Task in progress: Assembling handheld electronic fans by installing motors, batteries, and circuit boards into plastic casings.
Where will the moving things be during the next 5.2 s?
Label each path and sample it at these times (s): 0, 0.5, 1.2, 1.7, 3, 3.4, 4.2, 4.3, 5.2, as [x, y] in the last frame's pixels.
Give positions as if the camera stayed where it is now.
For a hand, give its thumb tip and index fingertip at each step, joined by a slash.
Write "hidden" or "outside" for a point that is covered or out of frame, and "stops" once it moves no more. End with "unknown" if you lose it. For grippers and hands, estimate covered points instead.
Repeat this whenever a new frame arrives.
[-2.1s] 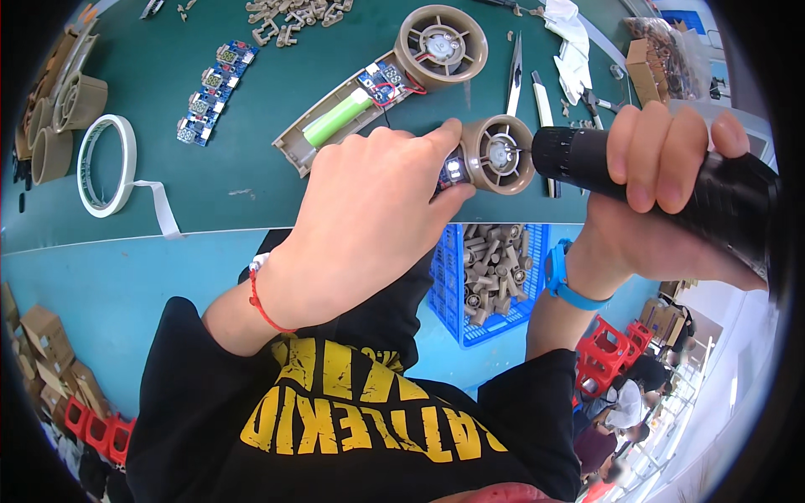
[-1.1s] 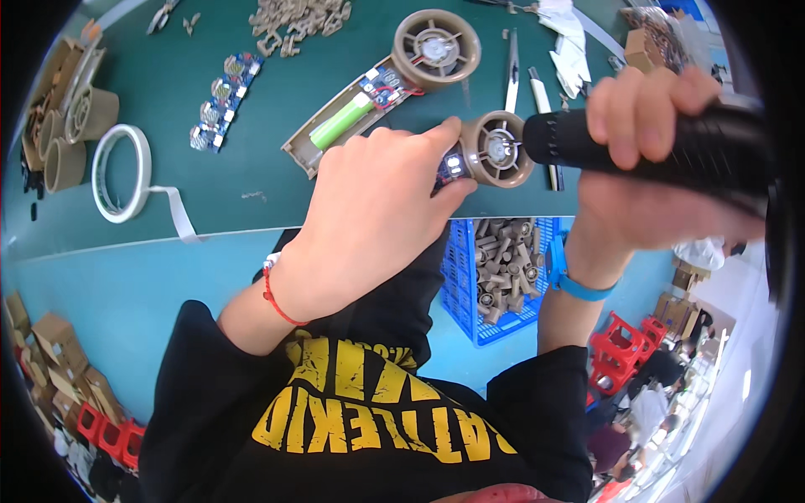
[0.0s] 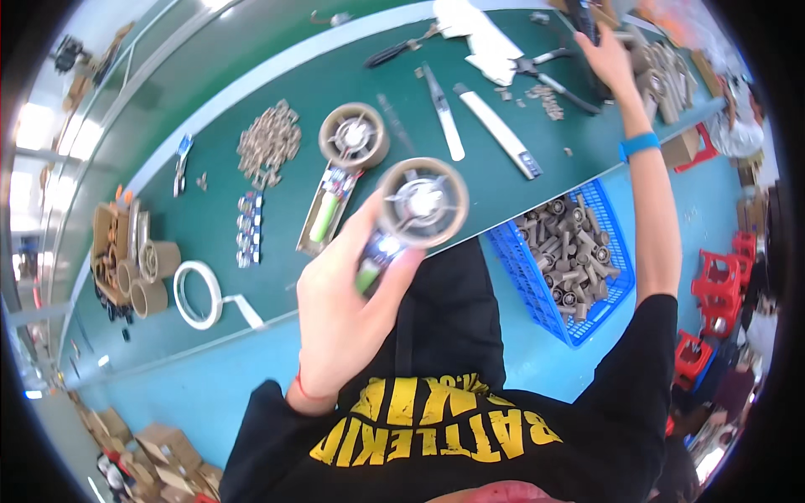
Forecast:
black electric screwdriver: [584, 20] [591, 53] stops
tan fan casing with battery and circuit board: [390, 241] [410, 226] [414, 235] [413, 232] [425, 233] [421, 235] [415, 229] [421, 267] [435, 356]
tan cylindrical fan motor insert: [424, 201] [426, 197] [421, 191] [424, 188] [443, 186] [435, 190] [417, 198] [424, 236] [460, 339]
metal tweezers: [443, 111] [443, 111] [443, 111] [503, 118] [497, 241] [490, 251] [434, 138] stops
left hand: [404, 250]/[378, 199] [411, 258]/[389, 201] [421, 261]/[385, 203] [422, 256]/[386, 197] [432, 258]/[398, 198] [429, 262]/[391, 199] [425, 289]/[368, 188] [425, 306]/[368, 192] [437, 380]/[447, 308]
right hand: [564, 24]/[582, 19] [449, 230]/[399, 183] [455, 137]/[451, 115] [493, 113]/[477, 84] [471, 236]/[493, 282] [490, 263]/[493, 271] [459, 227]/[400, 174] [468, 252]/[406, 205] [469, 367]/[440, 324]

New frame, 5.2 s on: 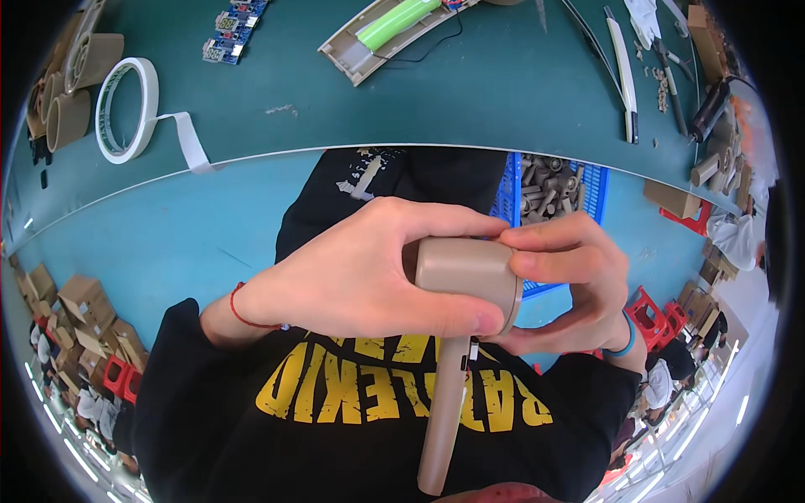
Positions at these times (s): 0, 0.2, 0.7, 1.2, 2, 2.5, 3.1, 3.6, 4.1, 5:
tan fan casing with battery and circuit board: [463, 292] [456, 297] [446, 290] [445, 303] [529, 191] [548, 94] stops
tan cylindrical fan motor insert: [516, 289] [503, 294] [491, 278] [489, 293] [633, 250] [623, 232] [554, 236] [510, 241] [510, 258] [607, 279]
left hand: [476, 336]/[505, 238] [471, 334]/[492, 251] [462, 319]/[476, 239] [455, 333]/[471, 255] [506, 254]/[475, 45] [533, 164]/[585, 106] [529, 286]/[596, 186] [491, 308]/[548, 202] [490, 322]/[548, 221] [538, 317]/[576, 154]
right hand: [494, 322]/[513, 263] [484, 330]/[501, 271] [465, 322]/[480, 243] [468, 335]/[485, 259] [615, 299]/[626, 196] [568, 249]/[664, 207] [578, 290]/[609, 260] [537, 278]/[560, 241] [538, 283]/[565, 261] [543, 338]/[616, 211]

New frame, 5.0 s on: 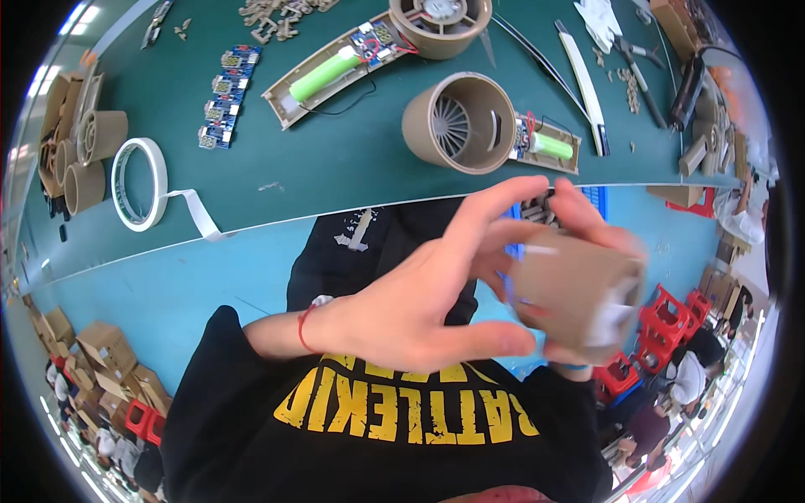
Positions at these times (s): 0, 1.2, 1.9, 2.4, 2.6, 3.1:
tan fan casing with battery and circuit board: [501, 132] [467, 264] [466, 377] [419, 311] [427, 317] [454, 331]
tan cylindrical fan motor insert: [576, 296] [560, 244] [496, 311] [449, 198] [455, 203] [474, 217]
metal tweezers: [546, 63] [546, 63] [546, 63] [543, 24] [551, 76] [525, 313]
left hand: [510, 340]/[527, 182] [492, 327]/[516, 171] [470, 361]/[518, 265] [379, 209]/[502, 205] [392, 232]/[492, 191] [438, 273]/[494, 178]
right hand: [522, 358]/[575, 229] [558, 289]/[582, 194] [468, 340]/[485, 278] [564, 56]/[563, 34] [628, 241]/[608, 202] [558, 314]/[543, 290]

